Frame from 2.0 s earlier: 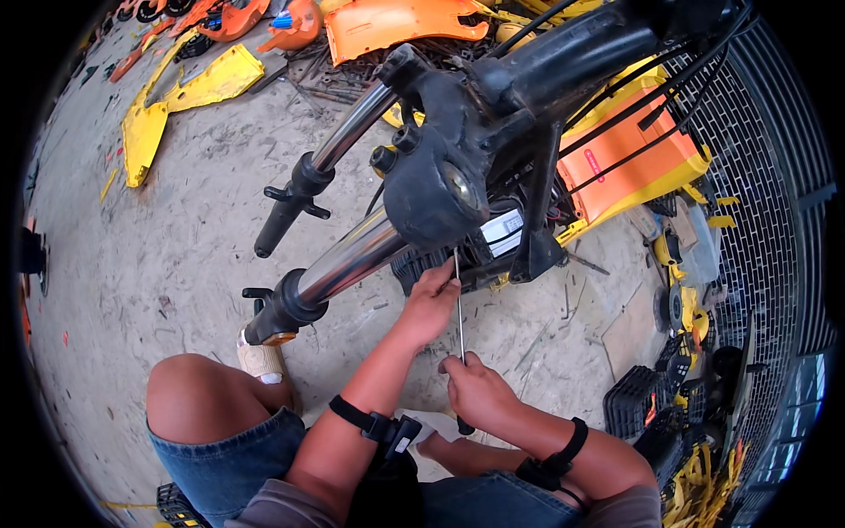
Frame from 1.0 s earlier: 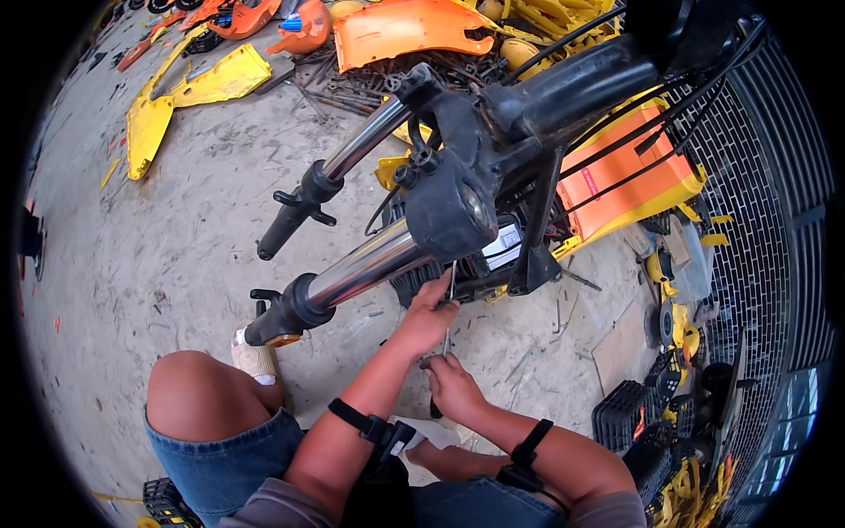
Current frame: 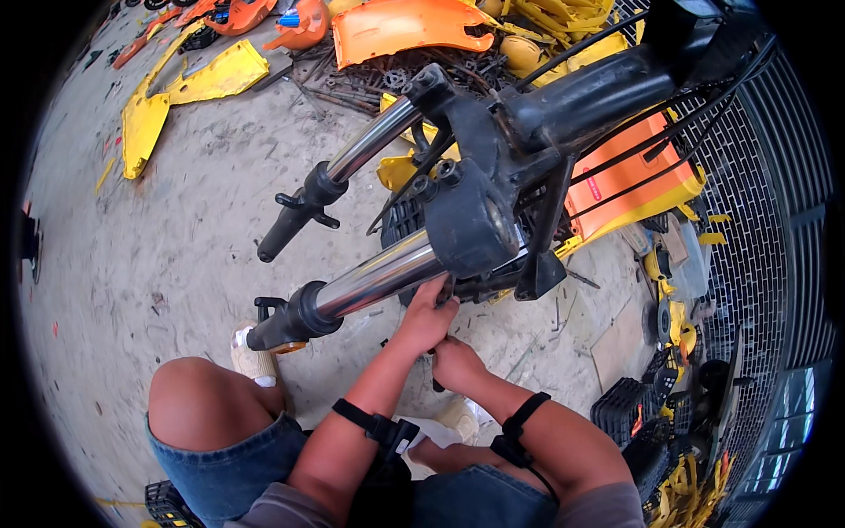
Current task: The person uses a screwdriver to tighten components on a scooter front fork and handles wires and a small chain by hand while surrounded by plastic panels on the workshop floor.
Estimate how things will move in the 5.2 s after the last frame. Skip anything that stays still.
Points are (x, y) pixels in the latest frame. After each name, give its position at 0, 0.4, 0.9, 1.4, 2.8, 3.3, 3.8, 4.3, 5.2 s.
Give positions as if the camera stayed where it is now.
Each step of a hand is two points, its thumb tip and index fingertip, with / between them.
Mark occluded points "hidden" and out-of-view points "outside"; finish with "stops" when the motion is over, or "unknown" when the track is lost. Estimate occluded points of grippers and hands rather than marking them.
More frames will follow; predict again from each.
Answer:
long screwdriver with black handle: (440, 337) (463, 346) (461, 353) (369, 297) (505, 344) (515, 343) (508, 339) (496, 317) (500, 322)
left hand: (456, 300)/(449, 273) (450, 288)/(448, 270) (437, 285)/(435, 272) (418, 287)/(417, 276) (431, 282)/(434, 273) (427, 267)/(422, 251) (441, 258)/(430, 254) (438, 260)/(429, 259) (446, 267)/(449, 261)
right hand: (438, 358)/(434, 349) (453, 375)/(451, 373) (435, 357)/(432, 349) (342, 297)/(353, 302) (515, 373)/(501, 326) (526, 371)/(502, 326) (518, 369)/(511, 326) (516, 375)/(513, 324) (519, 374)/(524, 327)

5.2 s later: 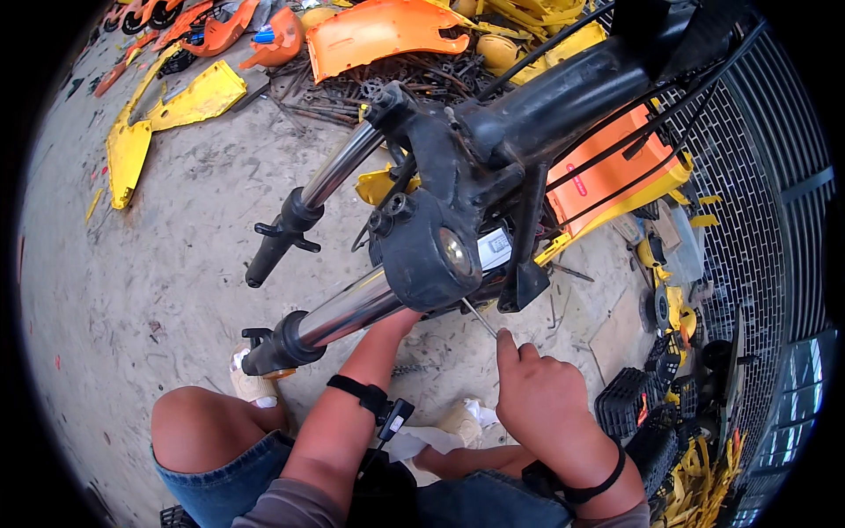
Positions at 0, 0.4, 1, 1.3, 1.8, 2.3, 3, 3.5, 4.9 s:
long screwdriver with black handle: (494, 334) (497, 332) (569, 390) (597, 334) (552, 321) (554, 315) (520, 339) (513, 318) (500, 313)
left hand: (439, 279)/(442, 273) (438, 291)/(444, 286) (455, 284)/(444, 280) (459, 286)/(447, 287) (459, 288)/(457, 274) (447, 289)/(449, 284) (445, 308)/(458, 293) (443, 307)/(445, 290) (429, 286)/(425, 286)
right hand: (514, 384)/(518, 338) (516, 380)/(516, 334) (605, 411)/(590, 386) (607, 356)/(601, 336) (560, 331)/(545, 314) (556, 323)/(545, 306) (500, 319)/(499, 306) (507, 268)/(498, 271) (452, 269)/(460, 260)

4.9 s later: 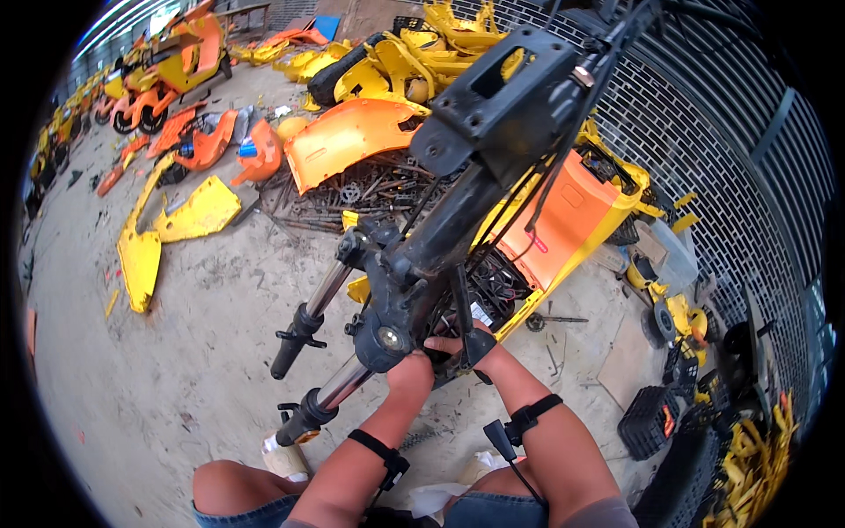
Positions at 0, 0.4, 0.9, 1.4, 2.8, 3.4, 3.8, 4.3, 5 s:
thin black cable: hidden hidden hidden hidden (400, 340) (381, 340) (354, 336) (347, 334) (358, 342)
left hand: (420, 360)/(417, 362) (426, 358)/(420, 360) (421, 356)/(410, 363) (415, 356)/(405, 361) (422, 345)/(400, 323) (419, 344)/(393, 330) (408, 344)/(392, 331) (398, 339)/(389, 332) (413, 355)/(401, 351)

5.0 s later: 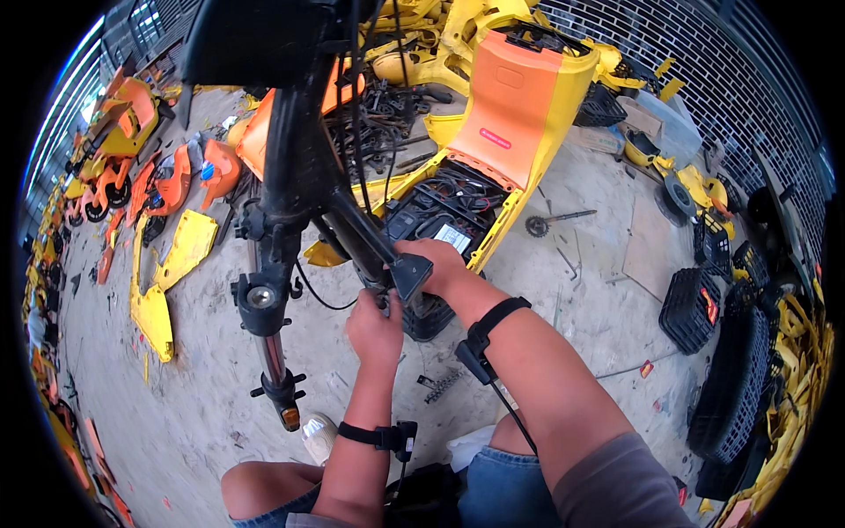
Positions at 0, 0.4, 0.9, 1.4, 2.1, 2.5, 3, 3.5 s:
left hand: (393, 302)/(379, 302) (402, 300)/(388, 307) (398, 307)/(394, 310) (408, 304)/(404, 315) (417, 306)/(408, 309) (410, 294)/(402, 302) (406, 295)/(367, 269) (412, 292)/(377, 265)

